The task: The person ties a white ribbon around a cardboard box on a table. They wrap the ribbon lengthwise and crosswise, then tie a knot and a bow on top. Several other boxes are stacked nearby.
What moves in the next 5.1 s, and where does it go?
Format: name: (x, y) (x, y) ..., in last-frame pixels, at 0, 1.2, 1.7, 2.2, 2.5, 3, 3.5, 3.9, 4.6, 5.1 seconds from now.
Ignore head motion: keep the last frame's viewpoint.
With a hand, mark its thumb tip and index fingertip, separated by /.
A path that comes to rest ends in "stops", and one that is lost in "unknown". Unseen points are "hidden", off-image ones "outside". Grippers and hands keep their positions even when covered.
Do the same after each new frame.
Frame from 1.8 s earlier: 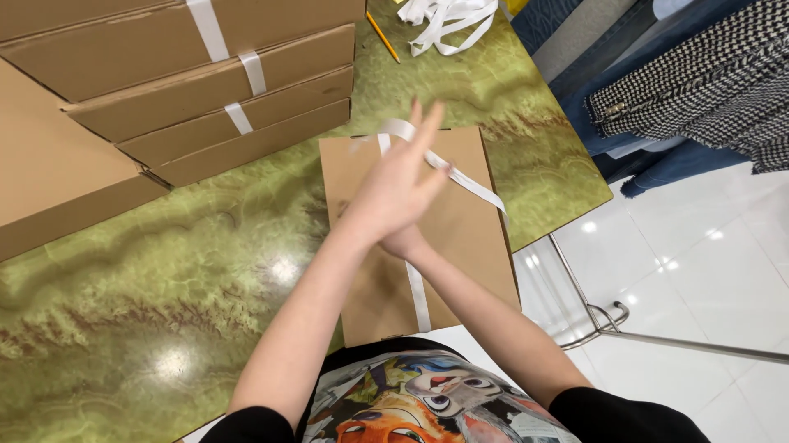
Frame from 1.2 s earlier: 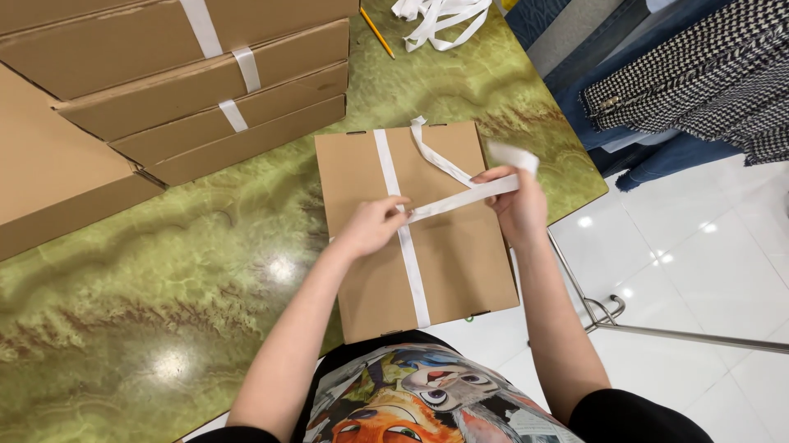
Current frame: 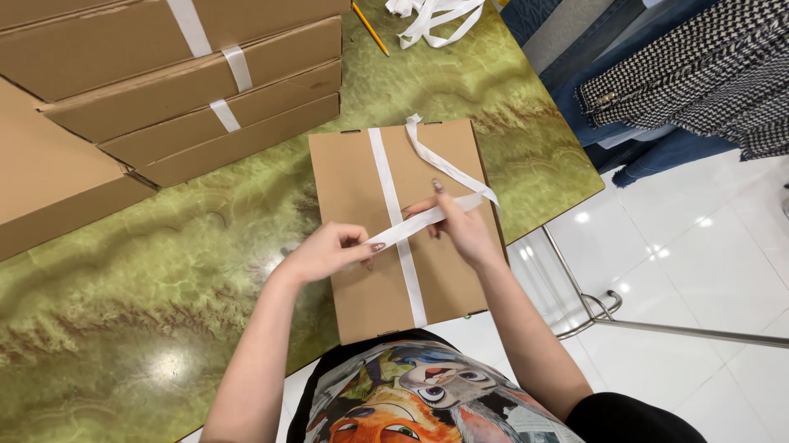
left hand: (378, 253)/(374, 262) (374, 246)/(377, 258) (359, 246)/(364, 255) (358, 244)/(362, 252) (379, 241)/(381, 249) (406, 229)/(404, 240) (407, 229)/(406, 240) (376, 231)/(377, 225) (377, 217)/(358, 188) (394, 200)/(391, 157)
right hand: (439, 188)/(413, 212) (407, 220)/(412, 223) (395, 250)/(399, 247) (401, 248)/(407, 247) (403, 250)/(406, 250) (429, 233)/(427, 232) (432, 219)/(430, 225) (567, 210)/(563, 219) (435, 164)/(448, 151) (409, 187)/(413, 190)

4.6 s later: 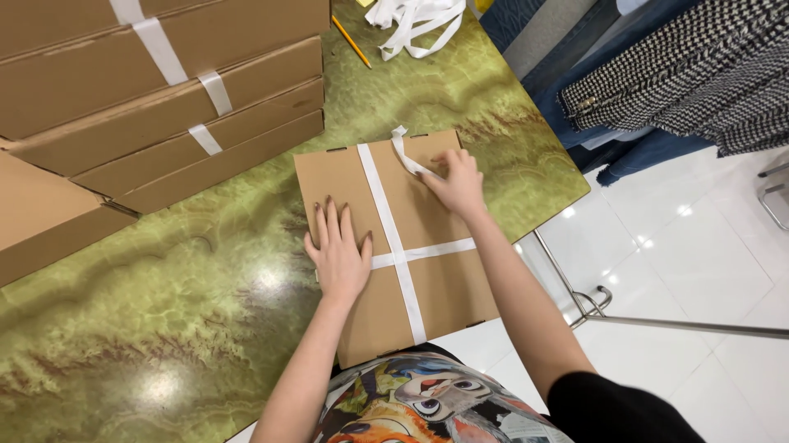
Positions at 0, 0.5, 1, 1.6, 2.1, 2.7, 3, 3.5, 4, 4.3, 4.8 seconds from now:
white ribbon: (399, 256) (395, 241) (401, 237) (395, 239) stops
left hand: (368, 236)/(347, 208) (385, 220)/(380, 177) (396, 225)/(392, 238) (386, 220)/(385, 232) (376, 213)/(377, 226) (381, 225)/(384, 229) (381, 227)/(380, 232) (372, 226)/(378, 225) (380, 224)/(389, 222) (380, 223)/(389, 223) (373, 222)/(373, 228)
right hand: (423, 178)/(436, 164) (400, 206)/(404, 209) (448, 197)/(450, 198) (407, 205)/(396, 185) (418, 203)/(417, 209) (420, 220)/(415, 222) (406, 227)/(403, 228) (392, 225)/(397, 230) (418, 206)/(416, 216) (398, 215)/(396, 222) (387, 203)/(386, 210)

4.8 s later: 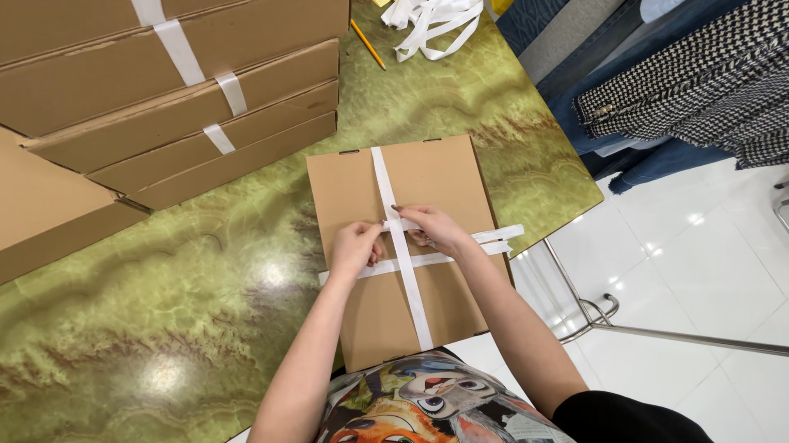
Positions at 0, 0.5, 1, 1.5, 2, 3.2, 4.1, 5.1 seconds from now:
white ribbon: (402, 246) (395, 242) (397, 240) (387, 237) (385, 241) (409, 256) (407, 246) (400, 256)
left hand: (382, 229)/(381, 234) (352, 219)/(356, 220) (270, 238)/(272, 251) (266, 244)/(268, 257) (257, 247)/(259, 260) (426, 264)/(416, 220) (391, 210)/(423, 241) (365, 215)/(387, 245)
right hand: (397, 210)/(395, 218) (408, 208)/(406, 204) (429, 209)/(426, 200) (379, 252)/(375, 216) (375, 255)/(376, 215) (412, 214)/(401, 239) (493, 229)/(494, 239) (403, 266)/(408, 276)

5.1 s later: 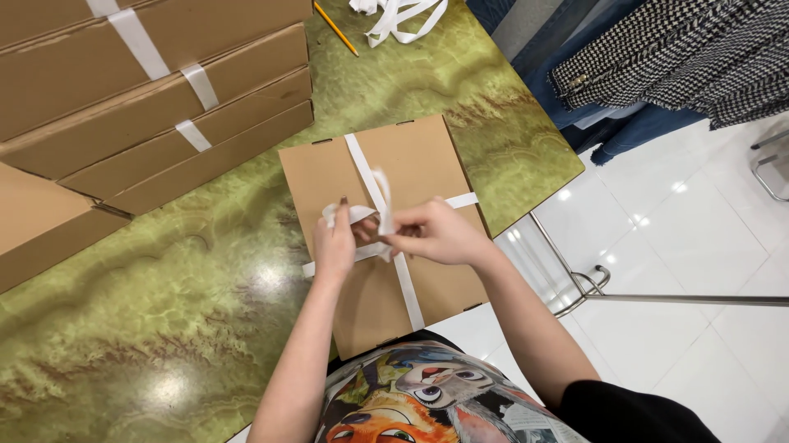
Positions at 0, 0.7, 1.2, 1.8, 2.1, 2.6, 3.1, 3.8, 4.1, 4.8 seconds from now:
white ribbon: (385, 234) (370, 233) (378, 226) (370, 214) (368, 221) (380, 220) (382, 221) (369, 222) (366, 215) (375, 217)
left hand: (347, 198)/(372, 226) (349, 217)/(381, 234) (367, 214)/(375, 236) (354, 215)/(371, 236) (365, 222)/(378, 239) (350, 206)/(364, 232) (321, 228)/(323, 245) (344, 210)/(340, 236) (320, 196)/(299, 197) (380, 233)/(379, 212)
right hand: (387, 242)/(393, 250) (358, 208)/(358, 214) (362, 208)/(360, 209) (379, 241)/(370, 212) (369, 232)/(359, 210) (418, 212)/(420, 221) (472, 187)/(477, 198) (370, 227)/(355, 208) (364, 219)/(364, 221) (376, 214)/(373, 215)

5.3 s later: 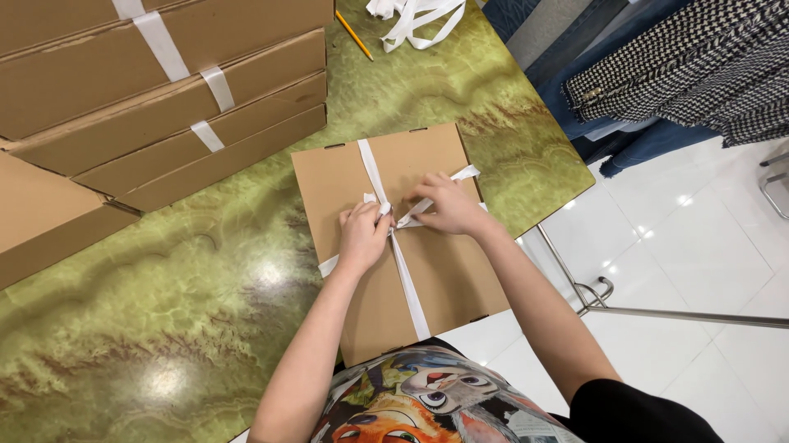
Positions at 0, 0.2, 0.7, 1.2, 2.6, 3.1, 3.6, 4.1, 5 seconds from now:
white ribbon: (393, 225) (393, 224) (394, 212) (395, 207) (398, 211) stops
left hand: (390, 217)/(391, 230) (390, 214)/(389, 229) (401, 215)/(398, 235) (402, 206)/(409, 222) (388, 206)/(397, 220) (397, 201)/(411, 207) (387, 212)/(390, 212) (383, 217)/(387, 220) (391, 221)/(387, 220)
right hand: (417, 219)/(411, 203) (416, 221)/(420, 216) (414, 215)/(410, 210) (399, 205)/(394, 200) (403, 208)/(401, 214) (393, 216)/(385, 216) (395, 224)/(396, 226) (399, 218)/(400, 207) (404, 209)/(402, 214)

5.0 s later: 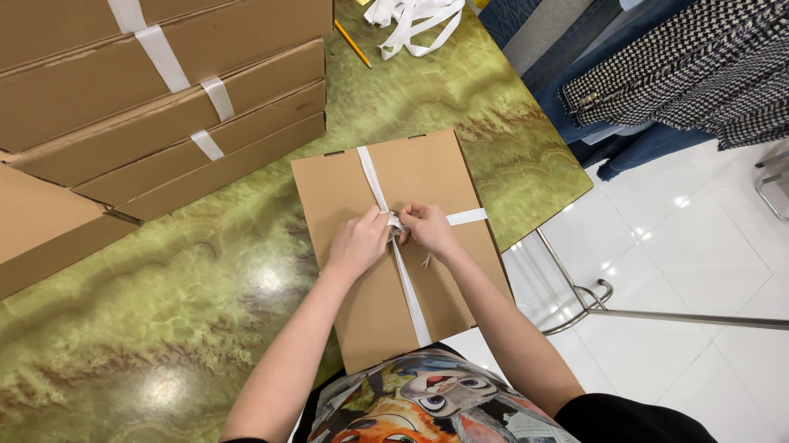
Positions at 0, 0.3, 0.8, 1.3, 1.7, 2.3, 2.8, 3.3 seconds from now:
flat brown cardboard box: (402, 244) (402, 244) (402, 244) (402, 244) (402, 244) (402, 244) (406, 250) (371, 235)
white ribbon: (394, 224) (393, 225) (395, 225) (397, 221) (392, 224) (400, 241) stops
left hand: (388, 228)/(384, 228) (387, 227)/(391, 222) (391, 230)/(388, 237) (387, 222)/(388, 237) (364, 214)/(364, 231) (329, 219)/(326, 209) (346, 267)/(320, 270) (331, 167)/(293, 159)
right hand: (401, 216)/(399, 220) (399, 218)/(396, 224) (394, 210)/(393, 207) (394, 237)/(402, 238) (414, 235)/(418, 242) (466, 212)/(471, 198) (465, 243)/(483, 245) (446, 309)/(441, 303)

